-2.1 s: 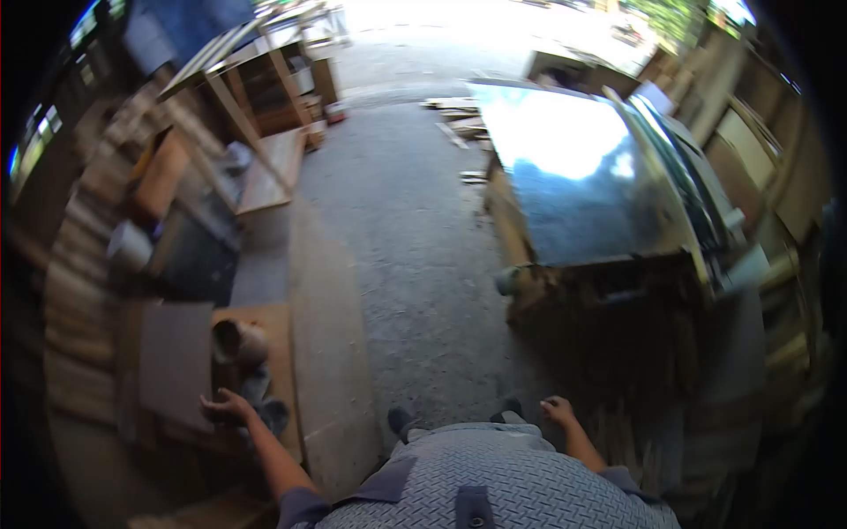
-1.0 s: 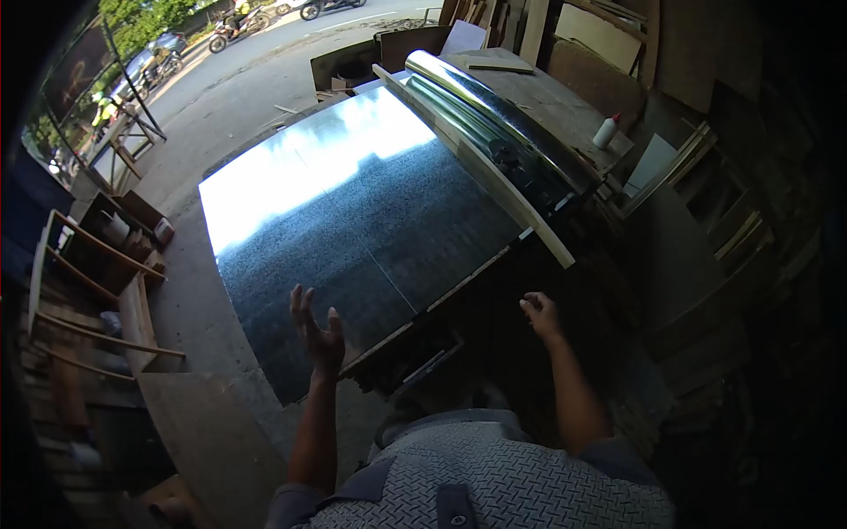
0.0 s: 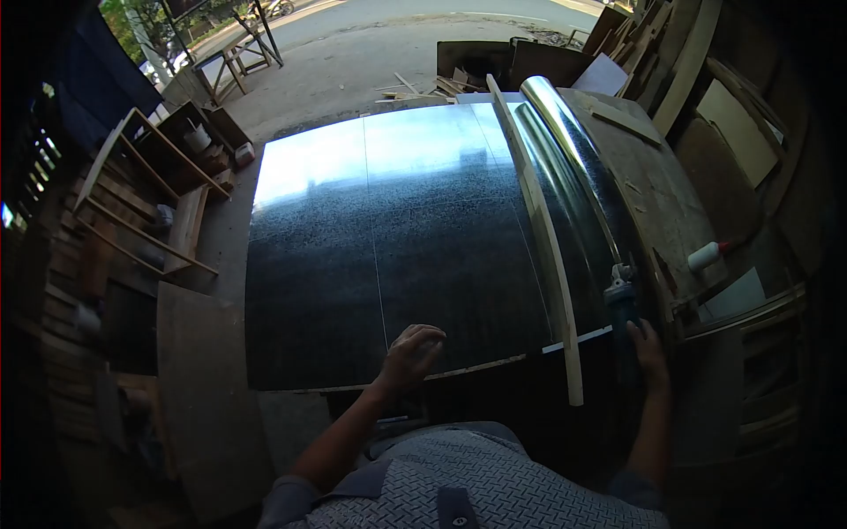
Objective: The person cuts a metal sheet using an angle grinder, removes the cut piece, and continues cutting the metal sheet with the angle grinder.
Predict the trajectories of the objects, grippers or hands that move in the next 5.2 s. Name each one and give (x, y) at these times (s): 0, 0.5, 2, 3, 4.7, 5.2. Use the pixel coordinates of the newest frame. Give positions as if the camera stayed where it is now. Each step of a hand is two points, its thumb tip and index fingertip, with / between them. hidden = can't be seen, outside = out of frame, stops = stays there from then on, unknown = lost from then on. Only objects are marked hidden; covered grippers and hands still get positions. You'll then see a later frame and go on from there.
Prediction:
teal corded angle grinder: (622, 312) (519, 396) (414, 376) (463, 191) (716, 497) hidden
left hand: (439, 347)/(441, 338) (458, 465)/(477, 446) (367, 442)/(371, 420) (351, 354)/(352, 314) (394, 185)/(437, 118) (292, 41)/(294, 20)
right hand: (625, 326)/(626, 322) (508, 422)/(495, 408) (394, 391)/(397, 383) (398, 252)/(430, 233) unknown

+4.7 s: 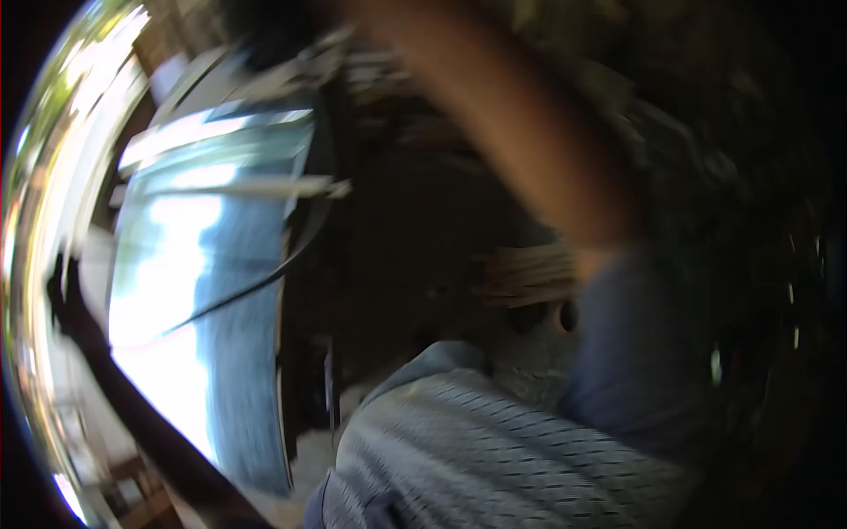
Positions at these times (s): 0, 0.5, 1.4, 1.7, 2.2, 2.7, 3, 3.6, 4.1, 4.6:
teal corded angle grinder: (271, 26) outside (378, 25) (400, 113) (208, 194) (52, 328) (48, 347) (104, 339) stops
right hand: outside (152, 11)/outside (356, 73)/(355, 48) (392, 104)/(381, 83) (217, 235)/(220, 201) (59, 352)/(67, 328) (52, 363)/(53, 345) (112, 353)/(110, 336) (115, 350)/(115, 328) unknown

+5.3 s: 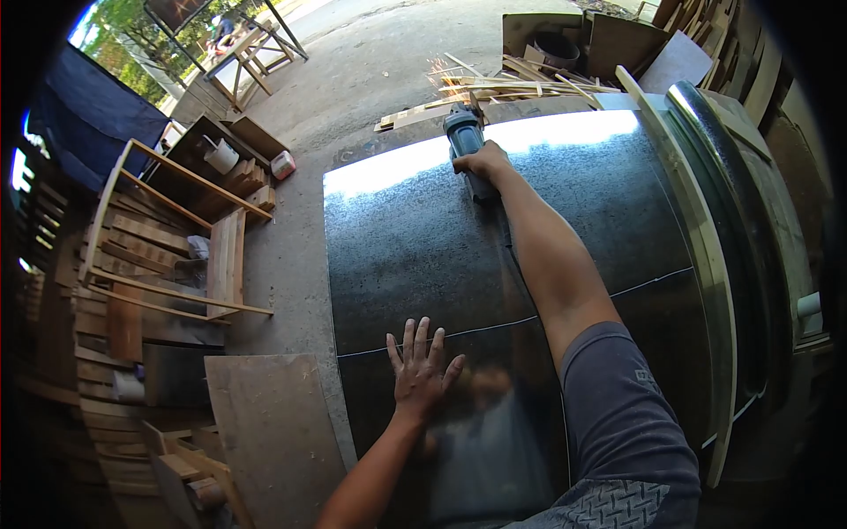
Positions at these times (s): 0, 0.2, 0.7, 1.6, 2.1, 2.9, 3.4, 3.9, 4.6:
teal corded angle grinder: (470, 149) (470, 149) (471, 152) (471, 162) (472, 168) (477, 180) (481, 192) (483, 200) (491, 215)
right hand: (454, 169)/(483, 154) (454, 169)/(482, 155) (455, 172)/(482, 160) (458, 182)/(484, 169) (459, 189)/(484, 181) (462, 204)/(491, 192) (467, 216)/(499, 198) (469, 225)/(504, 202) (477, 244)/(511, 219)

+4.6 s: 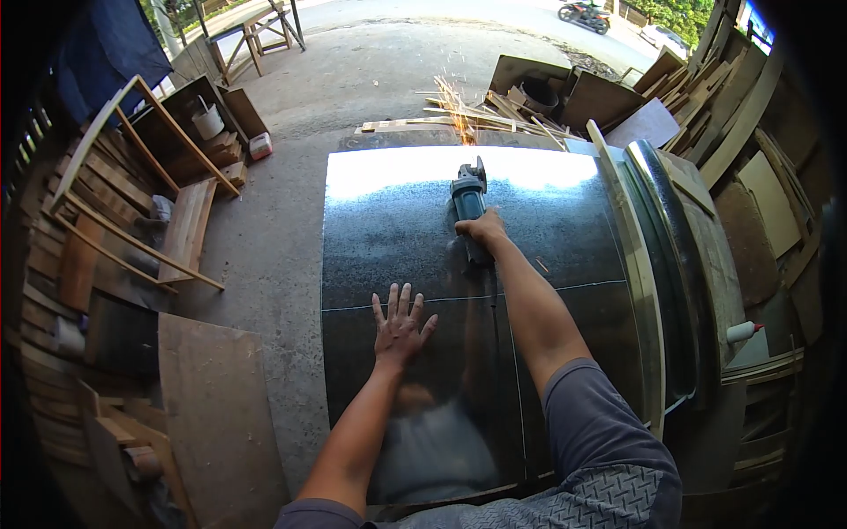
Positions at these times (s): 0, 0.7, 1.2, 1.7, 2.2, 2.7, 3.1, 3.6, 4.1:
teal corded angle grinder: (471, 212) (472, 213) (472, 217) (475, 225) (477, 234) (477, 231) (479, 228) (480, 237) (482, 249)
right hand: (458, 230)/(484, 219) (460, 231)/(484, 220) (460, 236)/(487, 224) (461, 244)/(487, 233) (464, 253)/(490, 239) (465, 253)/(490, 240) (464, 252)/(491, 240) (467, 260)/(492, 248) (470, 274)/(494, 261)

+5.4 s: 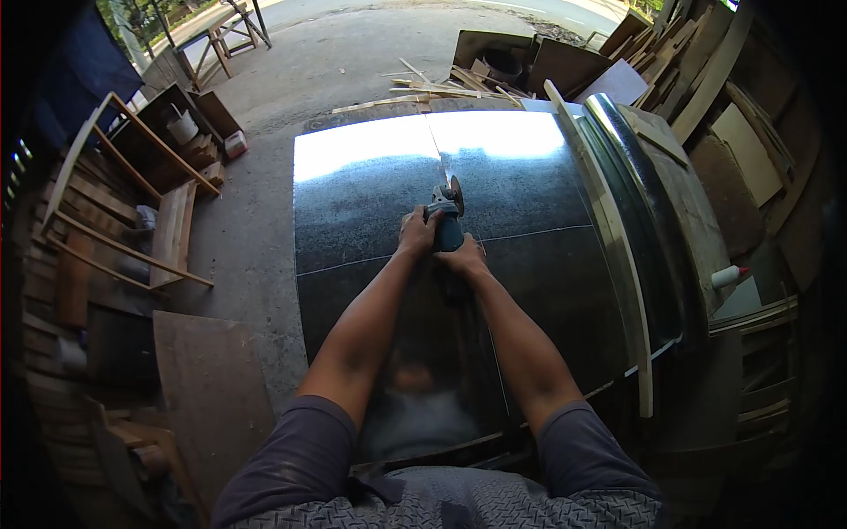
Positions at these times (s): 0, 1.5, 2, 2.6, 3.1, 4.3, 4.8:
teal corded angle grinder: (447, 230) (457, 264) (459, 275) (463, 288) (468, 303) (475, 339) (478, 345)
left hand: (441, 211)/(425, 209) (449, 248)/(427, 238) (454, 260)/(437, 251) (458, 272)/(440, 267) (462, 288)/(443, 281) (469, 325)/(449, 312) (470, 332)/(450, 315)
right hand: (436, 257)/(460, 242) (444, 294)/(469, 276) (447, 307)/(472, 288) (452, 322)/(476, 302) (455, 336)/(480, 312) (464, 374)/(488, 349) (465, 383)/(489, 358)

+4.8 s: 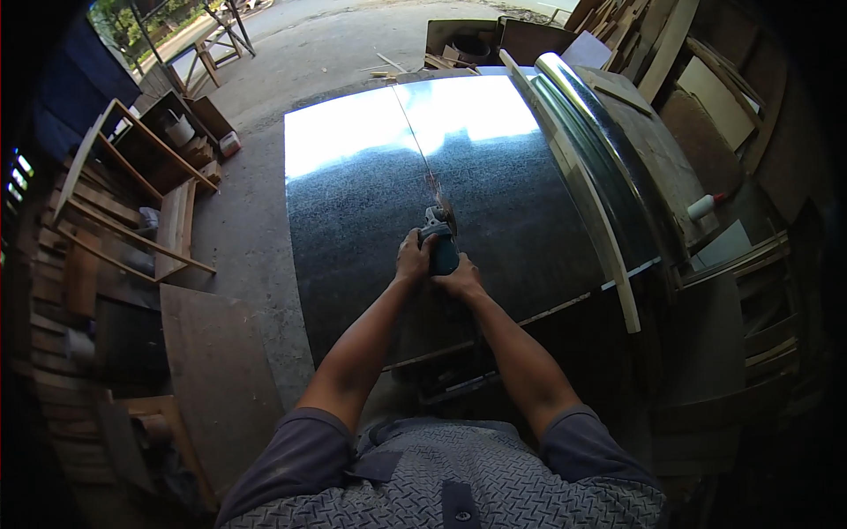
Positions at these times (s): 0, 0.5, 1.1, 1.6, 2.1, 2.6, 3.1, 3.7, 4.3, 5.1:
teal corded angle grinder: (442, 247) (443, 252) (450, 271) (453, 282) (459, 296) (461, 307) (464, 313) (468, 327) (472, 341) (475, 350)
left hand: (433, 235)/(417, 227) (435, 239)/(420, 231) (442, 257)/(426, 251) (445, 267)/(427, 258) (450, 281)/(435, 273) (454, 293)/(436, 283) (456, 302)/(438, 290) (459, 315)/(440, 302) (464, 328)/(443, 313) (467, 341)/(448, 328)
right hand: (433, 279)/(456, 261) (433, 284)/(456, 266) (441, 304)/(464, 283) (444, 316)/(467, 295) (448, 329)/(471, 305) (451, 340)/(474, 317) unknown

